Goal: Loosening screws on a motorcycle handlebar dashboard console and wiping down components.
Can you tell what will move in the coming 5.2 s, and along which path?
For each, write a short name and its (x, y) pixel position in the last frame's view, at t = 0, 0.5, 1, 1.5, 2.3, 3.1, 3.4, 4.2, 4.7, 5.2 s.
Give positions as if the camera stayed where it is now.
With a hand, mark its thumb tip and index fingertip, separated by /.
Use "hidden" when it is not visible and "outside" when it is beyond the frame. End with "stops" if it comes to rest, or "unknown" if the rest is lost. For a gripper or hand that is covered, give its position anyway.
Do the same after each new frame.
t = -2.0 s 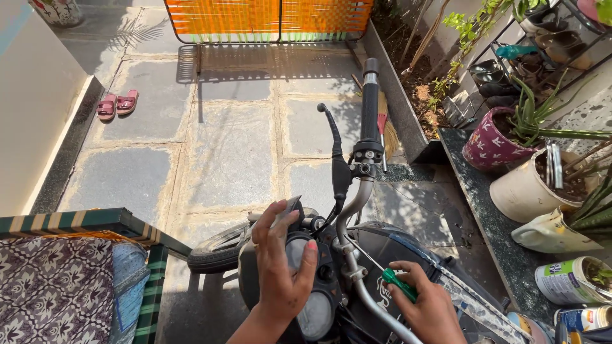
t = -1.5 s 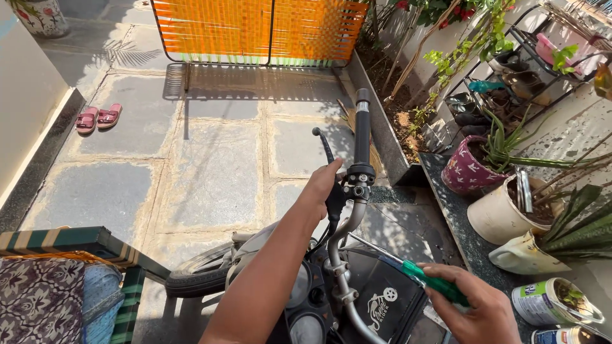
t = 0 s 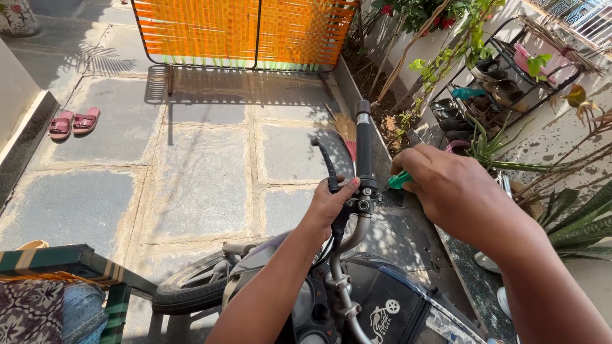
green-handled screwdriver: (396, 182) (395, 170) (401, 163) (394, 173) (412, 178) (409, 178) (407, 178) (409, 170) (405, 172) (408, 163)
motorcycle handlebar with black grip: (364, 216) (363, 216) (360, 217) (361, 216) (360, 216) (366, 221) (363, 229) (377, 220) stops
left hand: (356, 181)/(344, 180) (353, 181)/(341, 181) (352, 181)/(339, 181) (353, 180)/(339, 182) (354, 180)/(341, 180) (377, 196)/(374, 184) (385, 195)/(375, 191) (394, 191)/(383, 168) (395, 181)/(381, 173) (396, 183)/(388, 171)
right hand: (418, 185)/(401, 168) (383, 177)/(412, 163) (385, 132)/(391, 166) (431, 121)/(410, 156) (421, 173)/(400, 173) (384, 146)/(380, 158) (406, 176)/(387, 150) (390, 176)/(421, 167) (414, 176)/(393, 152) (405, 173)/(401, 152)

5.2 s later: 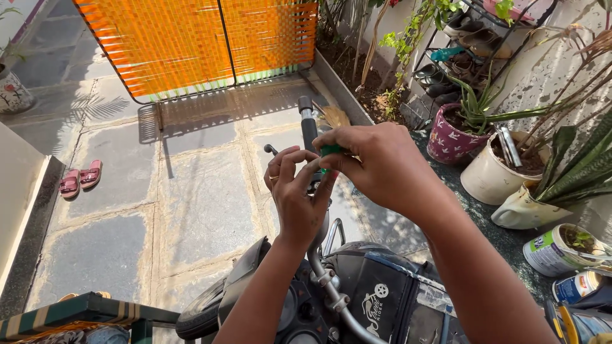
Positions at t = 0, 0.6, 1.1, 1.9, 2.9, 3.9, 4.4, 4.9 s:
green-handled screwdriver: (328, 153) (339, 148) (330, 156) (328, 174) (329, 154) (320, 164) (322, 167) (322, 161)
motorcycle handlebar with black grip: (325, 212) (327, 215) (330, 210) (329, 208) (329, 211) (333, 223) (329, 225) (329, 211)
left hand: (337, 173)/(327, 163) (338, 178)/(323, 165) (335, 175)/(324, 161) (334, 179)/(324, 164) (329, 180)/(321, 168) (325, 187)/(311, 172) (322, 184)/(313, 177) (330, 186)/(320, 174)
right hand: (327, 164)/(318, 143) (319, 154)/(354, 143) (332, 153)/(322, 135) (331, 172)/(291, 163) (326, 169)/(317, 147) (313, 181)/(301, 166) (315, 174)/(324, 158) (335, 181)/(308, 156)

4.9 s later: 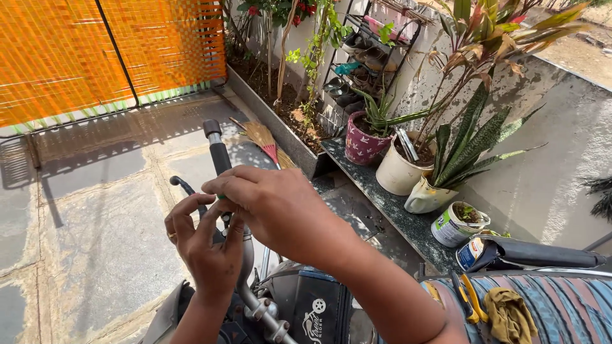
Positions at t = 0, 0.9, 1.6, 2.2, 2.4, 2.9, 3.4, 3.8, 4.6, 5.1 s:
green-handled screwdriver: (222, 197) (233, 208) hidden hidden hidden (234, 218) (266, 201) (289, 188) (262, 204) hidden
motorcycle handlebar with black grip: (246, 242) (243, 248) (247, 249) (247, 247) (249, 251) (246, 246) (252, 246) (250, 248) (252, 248) (246, 261)
left hand: (244, 215)/(230, 205) (248, 217)/(228, 201) (244, 223)/(230, 208) (246, 219)/(232, 206) (239, 221)/(231, 206) (248, 219)/(236, 209) (244, 224)/(236, 210) (242, 214)/(237, 203) (234, 209)/(232, 199) (240, 234)/(232, 221)
right hand: (240, 215)/(205, 194) (179, 177)/(198, 204) (226, 155)/(226, 196) (199, 176)/(229, 205) (226, 171)/(231, 205) (197, 191)/(216, 220) (214, 174)/(229, 205) (329, 122)/(325, 167) (275, 145)/(285, 185) (175, 213)/(204, 232)

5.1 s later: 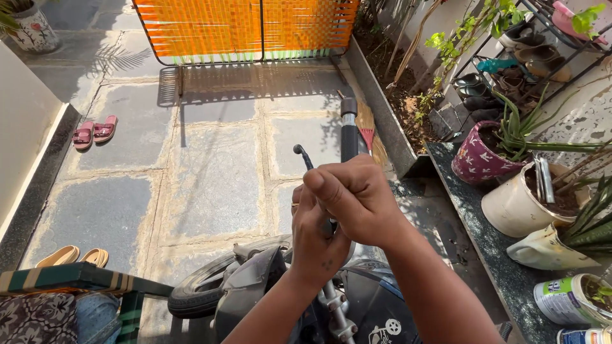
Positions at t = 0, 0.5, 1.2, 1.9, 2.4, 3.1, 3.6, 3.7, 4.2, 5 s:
green-handled screwdriver: hidden hidden (400, 203) (402, 215) (384, 204) (406, 217) (418, 225) (427, 237) (434, 257) (387, 261)
motorcycle handlebar with black grip: (349, 245) (344, 226) (350, 237) (344, 239) (341, 239) (342, 236) (343, 243) (346, 246) (351, 247) (349, 241)
left hand: (350, 215)/(346, 199) (340, 218)/(355, 189) (334, 210)/(348, 187) (323, 204)/(336, 182) (327, 204)/(338, 181) (329, 206)/(339, 185) (331, 209)/(345, 190) (330, 212)/(345, 192) (325, 215)/(338, 191) (326, 213)/(332, 189)
right hand: (315, 178)/(328, 205) (397, 170)/(412, 203) (500, 160)/(453, 200) (514, 170)/(468, 215) (464, 151)/(439, 199) (387, 158)/(398, 193) (543, 233)/(481, 245) (554, 256)/(488, 258) (454, 276)/(463, 260) (398, 290)/(390, 251)

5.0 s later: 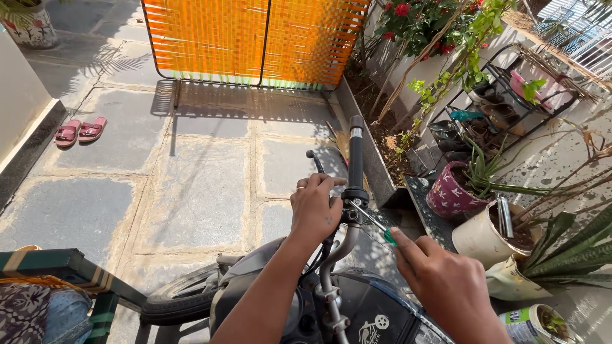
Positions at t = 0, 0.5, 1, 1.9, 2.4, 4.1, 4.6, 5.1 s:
green-handled screwdriver: (389, 235) (382, 231) (385, 231) (375, 225) (376, 227) hidden hidden (494, 280)
left hand: (335, 203)/(341, 184) (336, 200)/(345, 183) (334, 197)/(344, 179) (332, 192)/(343, 179) (333, 191)/(342, 179) outside unknown
right hand: (397, 258)/(392, 227) (387, 253)/(384, 222) (390, 244)/(389, 224) (414, 251)/(378, 213) (380, 245)/(380, 220) unknown

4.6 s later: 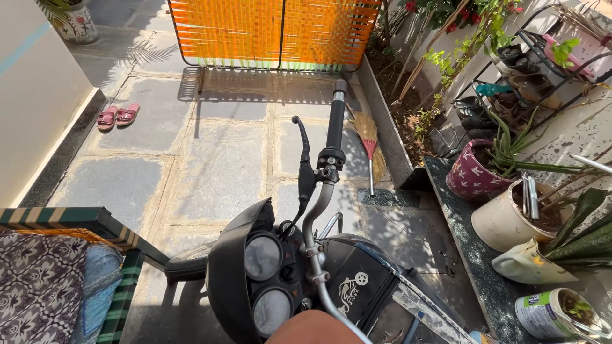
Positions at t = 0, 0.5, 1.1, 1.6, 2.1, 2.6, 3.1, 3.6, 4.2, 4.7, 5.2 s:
green-handled screwdriver: hidden (479, 248) (438, 240) (384, 214) (386, 202) (383, 191) (371, 198) (368, 204) (374, 205) (371, 195) (383, 186)
motorcycle handlebar with black grip: (327, 186) (327, 186) (327, 186) (323, 191) (316, 196) (318, 198) (327, 197) stops

